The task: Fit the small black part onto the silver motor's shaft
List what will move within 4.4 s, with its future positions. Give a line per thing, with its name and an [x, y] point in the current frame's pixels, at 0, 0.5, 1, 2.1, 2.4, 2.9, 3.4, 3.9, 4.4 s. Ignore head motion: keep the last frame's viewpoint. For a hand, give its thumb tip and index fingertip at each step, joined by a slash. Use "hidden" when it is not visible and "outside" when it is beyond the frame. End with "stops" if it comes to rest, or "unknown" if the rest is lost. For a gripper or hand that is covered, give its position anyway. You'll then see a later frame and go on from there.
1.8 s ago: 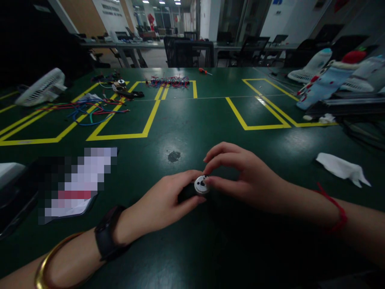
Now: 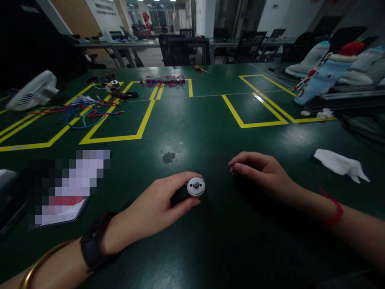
small black gear: [196, 185] [196, 184] [217, 186] [222, 191] [222, 191] [219, 188] [196, 185] stops
right hand: [235, 168]/[230, 166] [203, 185]/[197, 181] [223, 186]/[217, 185] [242, 157]/[240, 158] [243, 158]/[240, 160] [223, 193]/[220, 189] [200, 191]/[201, 187] [236, 164]/[237, 171] [234, 167]/[235, 174]

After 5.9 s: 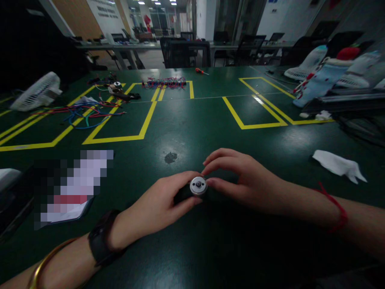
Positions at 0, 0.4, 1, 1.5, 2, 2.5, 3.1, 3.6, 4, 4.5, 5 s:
small black gear: [199, 185] [205, 173] [223, 190] [223, 190] [223, 190] [223, 190] [223, 188] [217, 175] [199, 183] [200, 186] [198, 186]
right hand: [211, 183]/[204, 178] [212, 174]/[206, 172] [232, 177]/[227, 176] [241, 160]/[238, 160] [232, 169]/[230, 171] [229, 191]/[223, 183] [229, 194]/[221, 186] [222, 178]/[218, 176] [207, 187]/[198, 184] [227, 172]/[222, 171] [237, 160]/[236, 162]

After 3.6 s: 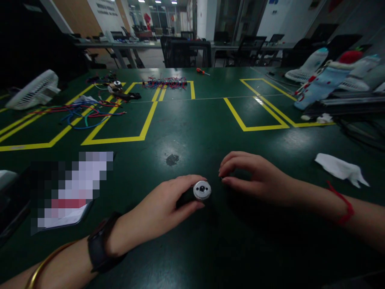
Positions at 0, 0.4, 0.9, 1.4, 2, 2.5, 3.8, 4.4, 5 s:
small black gear: [221, 179] [203, 188] [202, 190] [201, 190] [201, 189] [203, 188] [226, 192] [226, 192] [216, 185]
right hand: [226, 182]/[221, 179] [210, 191]/[201, 189] [231, 176]/[226, 175] [240, 164]/[239, 165] [241, 163]/[240, 165] [211, 192]/[203, 185] [247, 162]/[245, 163] [243, 164]/[242, 167] [222, 191]/[216, 186]

